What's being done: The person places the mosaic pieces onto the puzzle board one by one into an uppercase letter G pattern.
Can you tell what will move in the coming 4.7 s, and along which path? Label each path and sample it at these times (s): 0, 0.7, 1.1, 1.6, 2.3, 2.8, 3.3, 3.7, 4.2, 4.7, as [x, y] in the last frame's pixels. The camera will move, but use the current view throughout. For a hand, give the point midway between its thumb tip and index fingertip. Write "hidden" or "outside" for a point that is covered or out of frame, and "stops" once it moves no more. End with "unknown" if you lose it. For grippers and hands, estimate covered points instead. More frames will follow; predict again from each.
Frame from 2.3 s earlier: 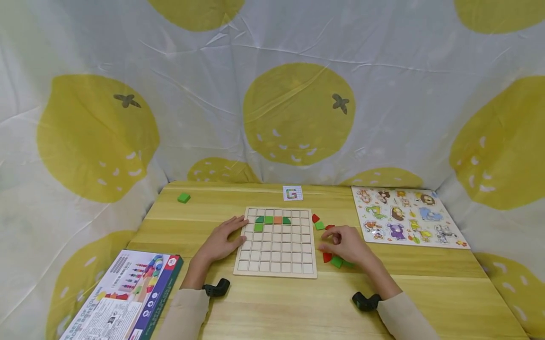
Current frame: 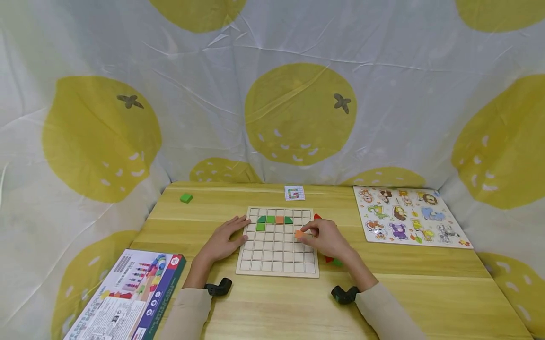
orange square tile: [299, 234] [273, 237] [265, 235] [261, 236] stops
right hand: [294, 237] [267, 238] [259, 237] [255, 236] [254, 236] [265, 234] [292, 231] [310, 229] [316, 230] [317, 231]

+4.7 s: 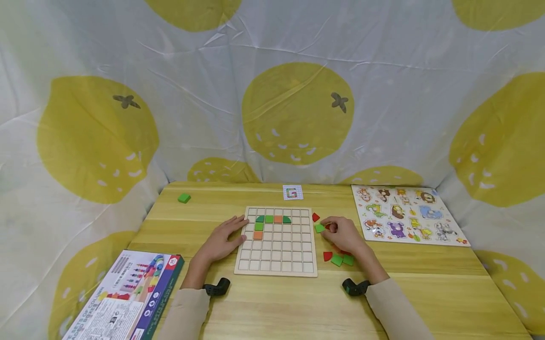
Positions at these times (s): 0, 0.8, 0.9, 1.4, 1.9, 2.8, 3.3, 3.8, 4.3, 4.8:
light green square tile: [319, 228] [319, 228] [318, 227] [306, 230] [283, 235] [260, 244] stops
right hand: [316, 230] [315, 231] [315, 231] [301, 233] [279, 238] [254, 246] [252, 245] [253, 245] [259, 245] [280, 238]

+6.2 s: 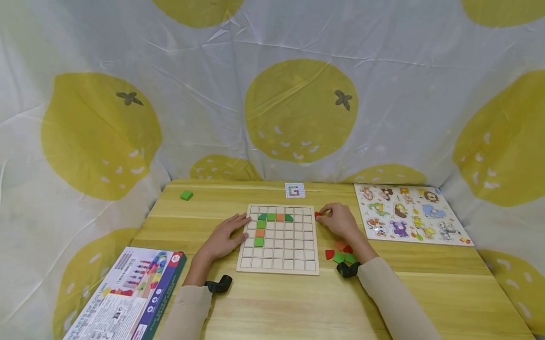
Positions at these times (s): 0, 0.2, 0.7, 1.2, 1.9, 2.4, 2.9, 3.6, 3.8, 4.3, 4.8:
red quarter-circle tile: [318, 215] [319, 218] [320, 220] [318, 223] [306, 227] [289, 235] [272, 244] [258, 250] stops
right hand: [313, 217] [314, 219] [315, 223] [314, 226] [302, 231] [284, 239] [267, 247] [253, 253] stops

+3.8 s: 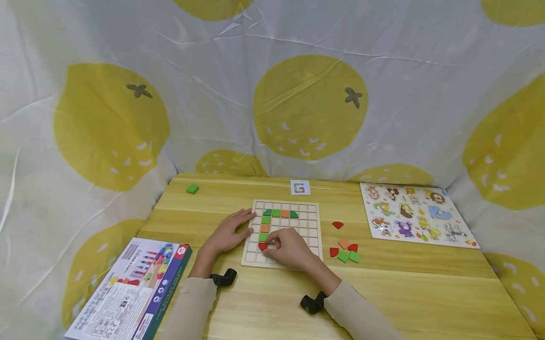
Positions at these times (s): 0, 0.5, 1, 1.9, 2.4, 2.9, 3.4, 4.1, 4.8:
light green square tile: [343, 255] [343, 255] [343, 255] [343, 255] [343, 255] [345, 254] [345, 253] [342, 244] [326, 238]
right hand: [258, 249] [258, 248] [259, 248] [298, 238] [325, 238] [337, 258] [339, 258] [336, 248] [320, 242]

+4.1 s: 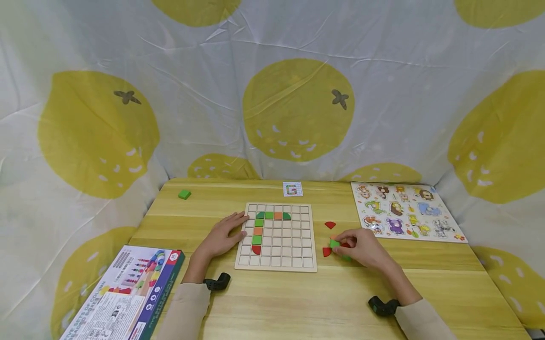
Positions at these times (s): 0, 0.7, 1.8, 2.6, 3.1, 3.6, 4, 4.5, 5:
light green square tile: [334, 244] [318, 238] [279, 241] [266, 250] stops
right hand: [328, 247] [313, 243] [273, 246] [259, 253] [259, 253] [271, 248] [289, 241] [310, 237] [326, 236]

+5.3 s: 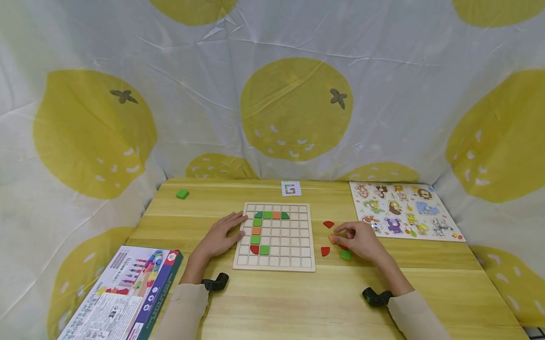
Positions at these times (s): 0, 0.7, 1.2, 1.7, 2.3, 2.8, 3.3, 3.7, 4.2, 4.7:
orange square tile: [333, 239] [333, 238] [331, 235] [324, 234] [310, 235] [295, 240] [280, 247] [276, 250] stops
right hand: [327, 238] [328, 240] [326, 238] [319, 236] [305, 238] [289, 243] [275, 250] [271, 253] [269, 253] [273, 250]

